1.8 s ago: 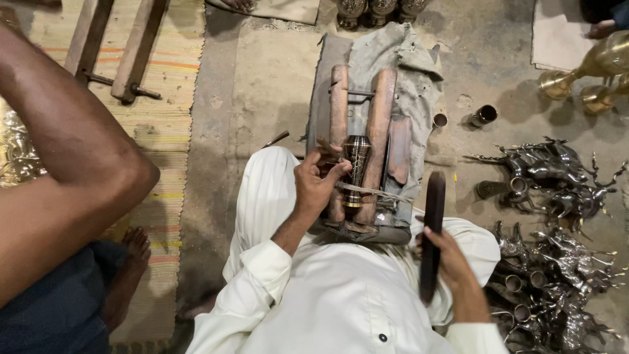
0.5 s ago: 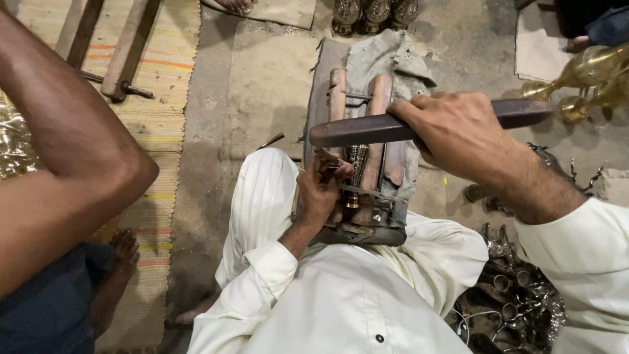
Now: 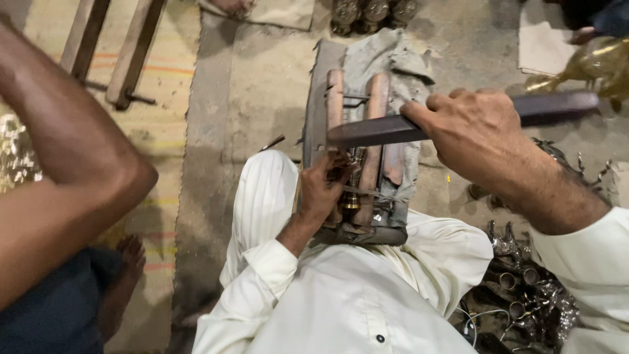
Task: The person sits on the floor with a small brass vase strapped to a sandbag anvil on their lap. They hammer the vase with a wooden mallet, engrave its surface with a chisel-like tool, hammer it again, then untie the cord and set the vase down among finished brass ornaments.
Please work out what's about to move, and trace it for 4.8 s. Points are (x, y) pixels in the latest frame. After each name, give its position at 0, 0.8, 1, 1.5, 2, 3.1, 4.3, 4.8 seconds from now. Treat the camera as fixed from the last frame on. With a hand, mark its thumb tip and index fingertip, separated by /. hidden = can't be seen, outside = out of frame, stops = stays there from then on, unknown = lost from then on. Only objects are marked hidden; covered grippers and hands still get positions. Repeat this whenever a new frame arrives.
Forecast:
dark wooden mallet stick: (462, 117) (474, 148) (473, 161) (456, 155) (433, 126) (475, 147) (479, 169) (493, 167)
small engraving chisel: (339, 165) (374, 163) (375, 165) (342, 160) (336, 168) (348, 167) (381, 160) (392, 162)
left hand: (354, 169)/(344, 156) (362, 174)/(371, 159) (365, 176)/(374, 161) (351, 170)/(343, 160) (351, 174)/(341, 162) (357, 175)/(352, 161) (356, 165)/(376, 153) (376, 175)/(382, 162)
right hand: (440, 117)/(421, 107) (471, 170)/(481, 146) (471, 184)/(478, 151) (448, 162)/(446, 137) (441, 128)/(432, 106) (454, 142)/(444, 127) (471, 182)/(471, 150) (465, 183)/(482, 164)

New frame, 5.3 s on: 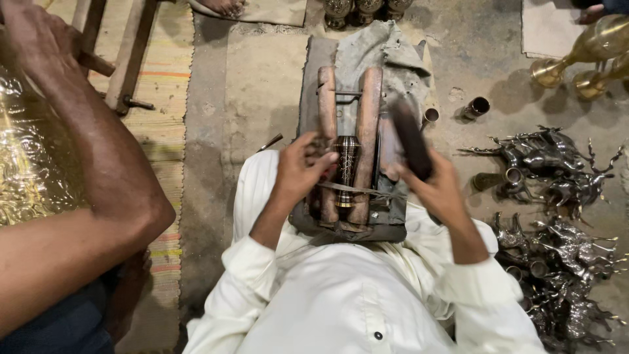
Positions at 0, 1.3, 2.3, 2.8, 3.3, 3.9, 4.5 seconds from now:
dark wooden mallet stick: (415, 152) (430, 186) (471, 152) (467, 157) (455, 183) (474, 179) (468, 192)
small engraving chisel: (318, 148) (335, 154) (356, 155) (378, 153) (385, 161) (382, 160) (373, 165)
left hand: (335, 156)/(329, 137) (348, 164)/(337, 150) (354, 166)/(354, 147) (359, 166)/(374, 147) (364, 169)/(383, 155) (358, 163)/(382, 152) (359, 172)/(375, 159)
right hand: (397, 171)/(403, 153) (417, 207)/(422, 187) (463, 155)/(460, 127) (464, 175)/(468, 151) (457, 192)/(467, 176) (453, 190)/(470, 180) (460, 200)/(460, 172)

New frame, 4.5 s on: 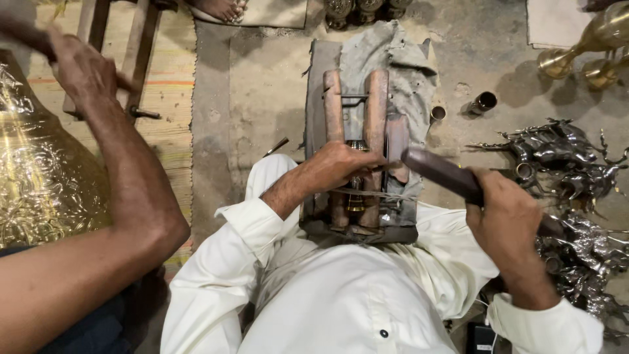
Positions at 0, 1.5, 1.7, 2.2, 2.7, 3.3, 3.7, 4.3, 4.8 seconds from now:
dark wooden mallet stick: (480, 191) (484, 143) (480, 141) (474, 158) (477, 167) (480, 174) (473, 179) (486, 178) (450, 152)
small engraving chisel: (381, 167) (375, 150) (375, 153) (395, 149) (394, 152) (397, 154) (396, 158) (365, 144) (348, 150)
left hand: (368, 174)/(384, 161) (363, 162)/(372, 143) (366, 164)/(375, 139) (373, 159)/(387, 145) (378, 162)/(388, 148) (367, 160)/(391, 148) (371, 157)/(394, 149) (363, 155)/(373, 132) (358, 159)/(348, 147)
right hand: (472, 199)/(470, 171) (472, 150)/(472, 122) (476, 155)/(480, 129) (475, 175)/(481, 148) (461, 181)/(477, 165) (457, 184)/(473, 174) (465, 186)/(480, 171) (472, 185)/(471, 158) (445, 158)/(442, 135)

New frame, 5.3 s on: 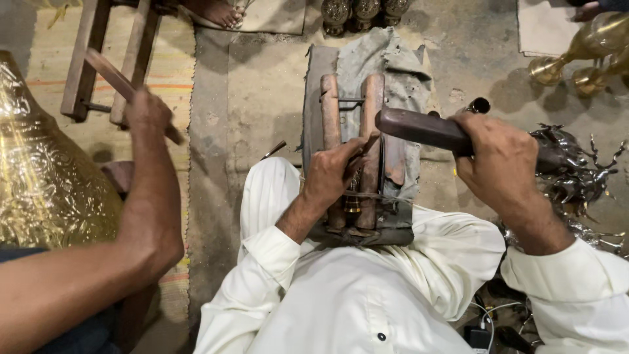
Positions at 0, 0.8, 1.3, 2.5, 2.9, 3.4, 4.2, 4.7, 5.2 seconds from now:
dark wooden mallet stick: (467, 140) (469, 152) (468, 177) (436, 127) (448, 133) (470, 120) (485, 138) (470, 139) (478, 134)
small engraving chisel: (367, 147) (386, 152) (392, 153) (347, 154) (339, 145) (354, 144) (369, 146) (378, 147) (367, 146)
left hand: (366, 157)/(364, 141) (366, 164)/(382, 147) (368, 160)/(385, 148) (356, 162)/(346, 152) (352, 156)/(341, 145) (360, 153)/(351, 140) (362, 156)/(371, 137) (354, 159)/(375, 139) (360, 156)/(367, 133)
right hand: (460, 149)/(451, 122) (466, 171)/(476, 148) (466, 183)/(472, 162) (436, 128)/(435, 113) (436, 140)/(427, 115) (454, 122)/(442, 106) (473, 144)/(471, 122) (480, 154)/(484, 126) (474, 145)/(468, 116)

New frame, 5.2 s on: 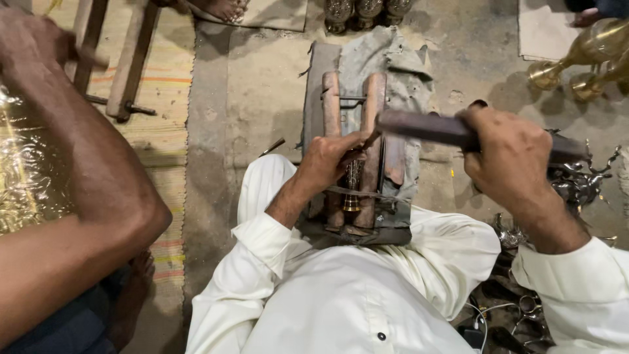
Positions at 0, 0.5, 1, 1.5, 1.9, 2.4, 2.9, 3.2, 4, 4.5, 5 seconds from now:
dark wooden mallet stick: (479, 136) (467, 117) (438, 150) (424, 160) (439, 118) (446, 157) (480, 151) (461, 184) hidden hidden hidden
small engraving chisel: (367, 145) (354, 143) (321, 132) (336, 142) (332, 147) (355, 150) (350, 155) (302, 149) (311, 191) stops
grey tie cord: (368, 195) (368, 195) (368, 195) (368, 195) (368, 195) (368, 195) (368, 195) (368, 195) (361, 205) stops
left hand: (360, 155)/(367, 132) (357, 155)/(351, 135) (338, 149)/(330, 135) (351, 152)/(340, 138) (349, 150)/(336, 142) (363, 162)/(354, 147) (358, 162)/(352, 151) (320, 162)/(311, 151) (337, 214)/(333, 199) (348, 216)/(337, 207) (344, 212)/(340, 203)
right hand: (474, 147)/(469, 117) (452, 112)/(444, 99) (434, 176)/(440, 153) (424, 173)/(428, 150) (427, 125)/(407, 100) (439, 166)/(433, 140) (467, 161)/(455, 132) (446, 202)/(451, 182) (341, 152)/(353, 138) (352, 154)/(352, 141) (357, 151)/(349, 139)

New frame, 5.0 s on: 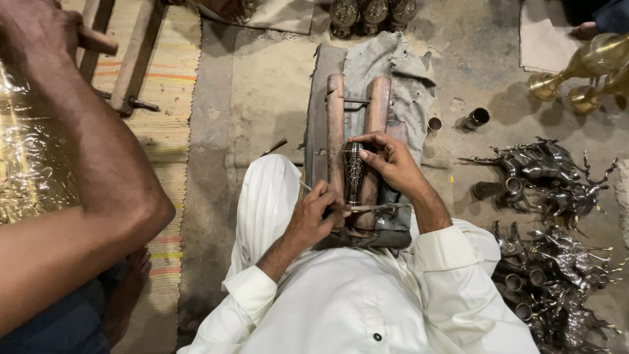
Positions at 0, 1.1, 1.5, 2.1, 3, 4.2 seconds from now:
small engraving chisel: (312, 191) (313, 173) (329, 238) (324, 224) (321, 218) (328, 218)
small dark brass vase: (355, 174) (352, 176) (347, 177) (463, 180) hidden hidden
grey tie cord: (365, 207) (365, 186) (348, 222) (364, 208) (363, 209) (346, 206)
left hand: (344, 214)/(340, 205) (311, 183)/(317, 170) (322, 234)/(336, 217) (337, 218)/(327, 207) (338, 215)/(328, 208) (342, 213)/(334, 199)
right hand: (359, 153)/(351, 142) (401, 192)/(409, 181) (336, 179)/(365, 140) (454, 192)/(471, 166) (436, 148)/(453, 122) (346, 210)/(349, 197)

